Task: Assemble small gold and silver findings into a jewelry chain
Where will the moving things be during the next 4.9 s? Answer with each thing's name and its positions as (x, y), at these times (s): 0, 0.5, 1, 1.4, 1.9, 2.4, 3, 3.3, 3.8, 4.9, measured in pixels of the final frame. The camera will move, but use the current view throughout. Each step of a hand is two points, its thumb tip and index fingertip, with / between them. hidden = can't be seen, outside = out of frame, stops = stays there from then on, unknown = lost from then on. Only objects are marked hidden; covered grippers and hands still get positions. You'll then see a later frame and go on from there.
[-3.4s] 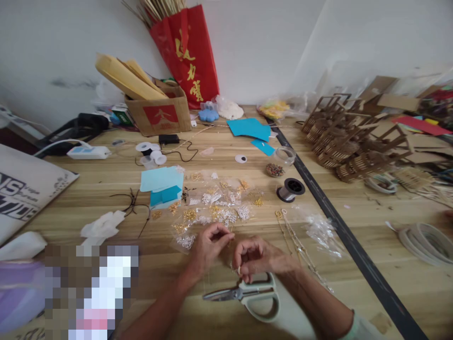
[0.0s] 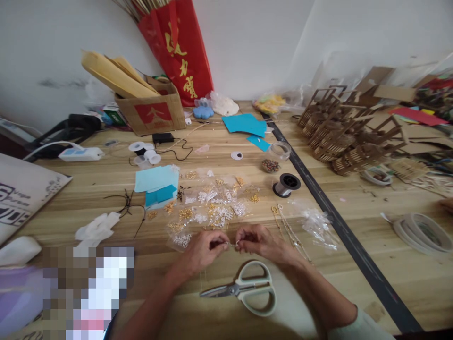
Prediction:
left hand: (226, 245)/(229, 247) (221, 241)/(226, 238) (216, 243)/(220, 247) (214, 247)/(219, 252) (216, 251)/(218, 258) (217, 249)/(218, 253) (216, 247)/(218, 253) (216, 248)/(216, 255) (214, 249)/(216, 254) (213, 251)/(214, 257)
right hand: (237, 245)/(238, 246) (239, 243)/(239, 246) (243, 242)/(243, 246) (244, 241)/(243, 246) (246, 234)/(246, 237) (244, 233)/(244, 236) (242, 234)/(241, 236) (243, 231)/(243, 235) (244, 229)/(245, 233) (245, 227)/(244, 229)

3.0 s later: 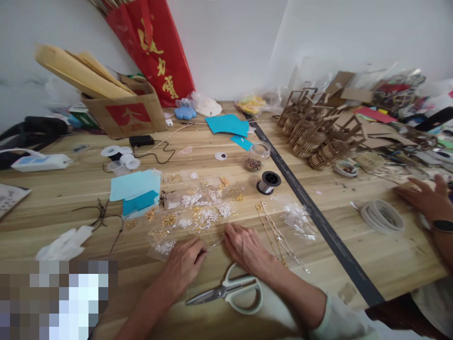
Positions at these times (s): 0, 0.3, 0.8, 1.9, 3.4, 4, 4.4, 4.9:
left hand: (202, 251)/(205, 257) (202, 253)/(203, 259) (200, 254)/(202, 259) (199, 256)/(200, 263) (202, 258)/(201, 263) (214, 254)/(216, 254) (216, 253)/(215, 254) (214, 252)/(208, 263)
right hand: (227, 235)/(227, 238) (229, 232)/(228, 236) (230, 230)/(231, 234) (230, 228)/(229, 230) (228, 244)/(226, 251) (217, 249)/(216, 253) (217, 253)/(212, 250) (216, 260)/(207, 252)

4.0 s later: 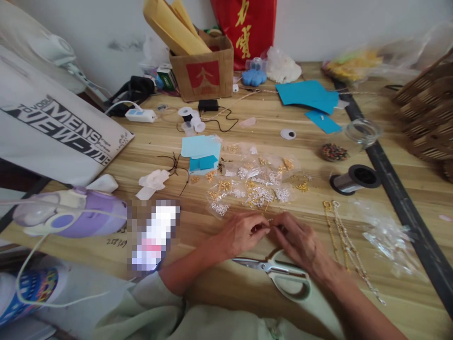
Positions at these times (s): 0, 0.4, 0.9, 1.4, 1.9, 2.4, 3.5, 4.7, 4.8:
left hand: (268, 231)/(269, 231) (270, 230)/(267, 230) (269, 229)/(259, 236) (269, 235)/(265, 241) (270, 232)/(266, 236) (270, 231)/(267, 235) (267, 231)/(268, 234) (266, 230)/(268, 230) (265, 229)/(268, 230)
right hand: (275, 228)/(271, 230) (274, 232)/(269, 226) (273, 237)/(264, 227) (271, 240)/(265, 231) (270, 235)/(267, 234) (271, 233)/(269, 235) (270, 231)/(270, 235) stops

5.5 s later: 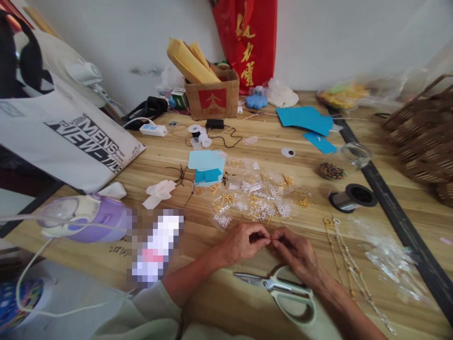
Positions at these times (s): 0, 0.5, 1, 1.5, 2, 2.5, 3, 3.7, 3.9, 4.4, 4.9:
left hand: (269, 243)/(269, 243) (269, 242)/(270, 243) (268, 241)/(269, 242) (271, 244)/(271, 244) (276, 250)/(269, 250) (274, 250)/(270, 251) (272, 249)/(269, 250) (271, 249)/(269, 250) stops

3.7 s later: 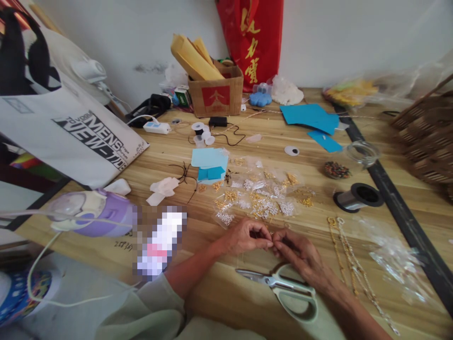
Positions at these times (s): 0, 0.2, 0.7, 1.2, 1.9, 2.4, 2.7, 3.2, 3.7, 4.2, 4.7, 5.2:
right hand: (276, 243)/(276, 252) (276, 243)/(275, 251) (276, 241)/(275, 249) (275, 242)/(272, 245) (276, 242)/(274, 247) (275, 241)/(273, 245) (276, 242)/(274, 246) (275, 242)/(273, 246) stops

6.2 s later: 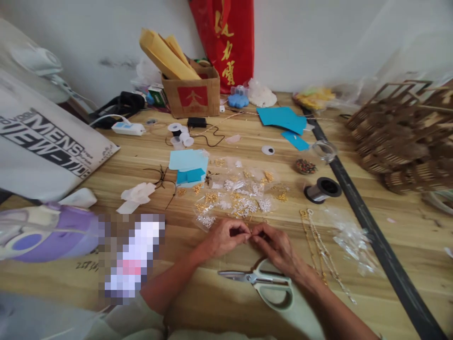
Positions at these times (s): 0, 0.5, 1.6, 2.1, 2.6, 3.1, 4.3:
left hand: (249, 238)/(250, 240) (250, 238)/(249, 241) (230, 211)/(227, 215) (225, 207)/(222, 210) (226, 210)/(225, 212) (228, 210)/(226, 214) (212, 208)/(214, 211)
right hand: (254, 238)/(252, 242) (254, 238)/(252, 242) (268, 235)/(268, 240) (270, 236)/(267, 239) (268, 237)/(269, 241) (257, 230)/(258, 236) (247, 238)/(242, 238)

